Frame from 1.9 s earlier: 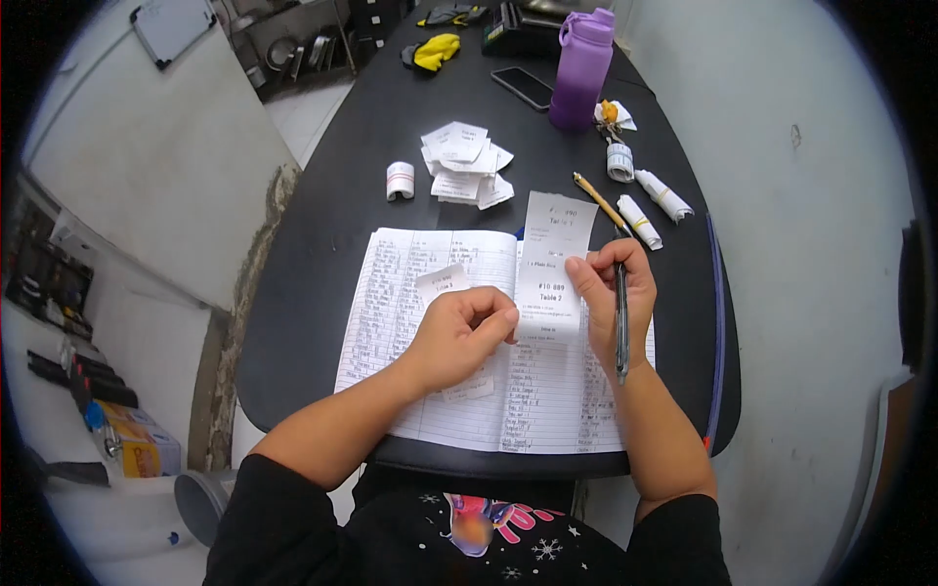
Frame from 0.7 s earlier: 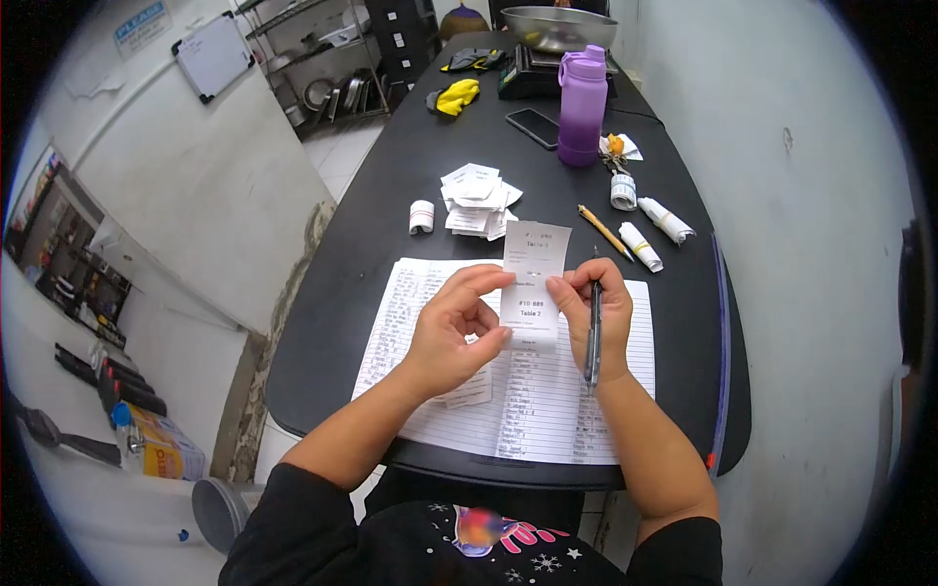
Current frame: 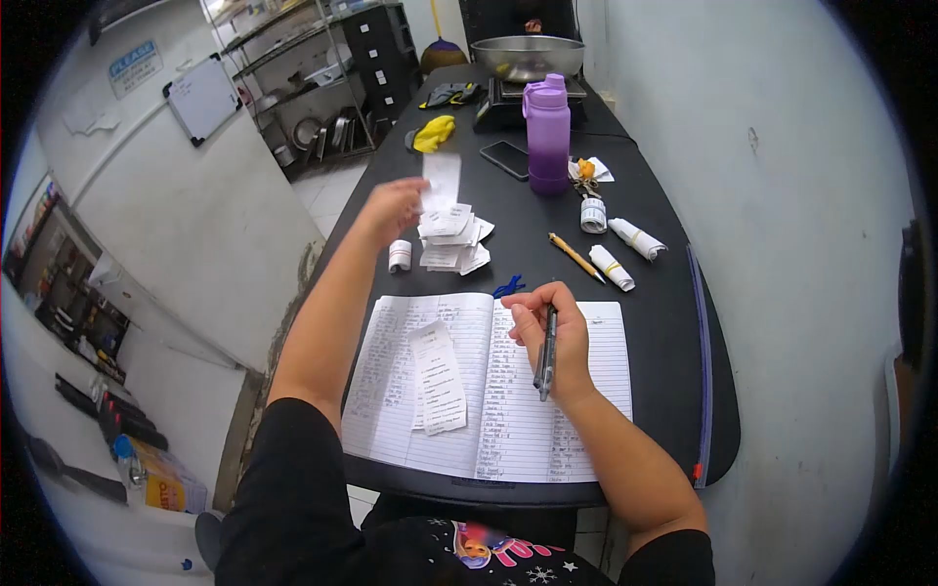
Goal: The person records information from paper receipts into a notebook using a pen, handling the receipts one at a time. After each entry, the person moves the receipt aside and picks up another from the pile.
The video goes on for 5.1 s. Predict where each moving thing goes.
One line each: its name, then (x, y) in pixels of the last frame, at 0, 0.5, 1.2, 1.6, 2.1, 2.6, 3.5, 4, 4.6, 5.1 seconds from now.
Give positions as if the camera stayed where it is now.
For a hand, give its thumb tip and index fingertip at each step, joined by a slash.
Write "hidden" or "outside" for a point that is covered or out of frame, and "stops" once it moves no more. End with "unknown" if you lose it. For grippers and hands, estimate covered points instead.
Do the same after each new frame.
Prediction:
black pen: (548, 346) (508, 375) (500, 377) (532, 350) (544, 356) (551, 347) (543, 359) (535, 361) (548, 349) (553, 344)
short white paper receipt: (440, 183) (453, 224) stops
long itemized white paper receipt: (438, 377) (438, 377) (435, 363) (486, 331) (498, 300) (508, 288) (500, 297) (485, 307) (490, 323) (491, 318)
left hand: (418, 206)/(429, 188) (402, 320)/(406, 300) (406, 328)/(401, 328) (396, 292)/(402, 314) (448, 358)/(463, 339) (377, 408)/(407, 265) (430, 390)/(475, 330) (425, 380)/(475, 319) (438, 381)/(487, 335) (437, 377)/(489, 331)
right hand: (515, 306)/(523, 306) (478, 355)/(485, 344) (467, 365)/(474, 349) (490, 331)/(511, 328) (505, 315)/(529, 320) (513, 308)/(537, 315) (506, 318)/(529, 324) (498, 326)/(518, 326) (512, 310)/(532, 308) (517, 304)/(533, 308)

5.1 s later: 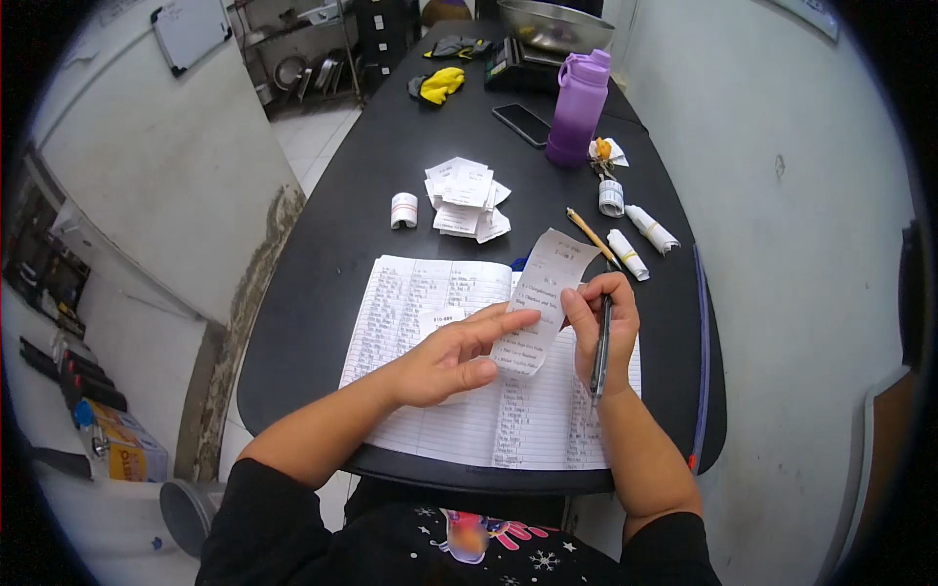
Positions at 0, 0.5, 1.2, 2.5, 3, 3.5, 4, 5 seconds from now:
black pen: (602, 337) (606, 334) (611, 330) (659, 294) (652, 292) (646, 291) (654, 291) (661, 290)
long itemized white paper receipt: (541, 302) (542, 301) (535, 294) (503, 263) (495, 260) stops
left hand: (500, 373)/(539, 317) (499, 370)/(539, 318) (495, 358)/(533, 312) (459, 288)/(494, 277) (454, 282)/(487, 274) stops

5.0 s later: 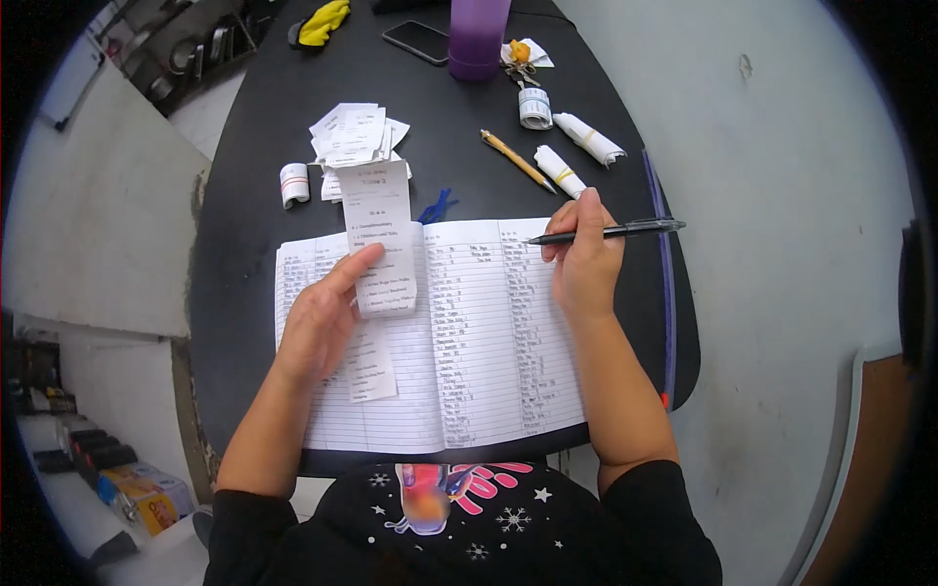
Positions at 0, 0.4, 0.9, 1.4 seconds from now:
black pen: (605, 233) (607, 232) (611, 232) (614, 311)
right hand: (592, 192)/(562, 230) (593, 191)/(563, 232) (597, 187)/(569, 233) (586, 272)/(571, 317)

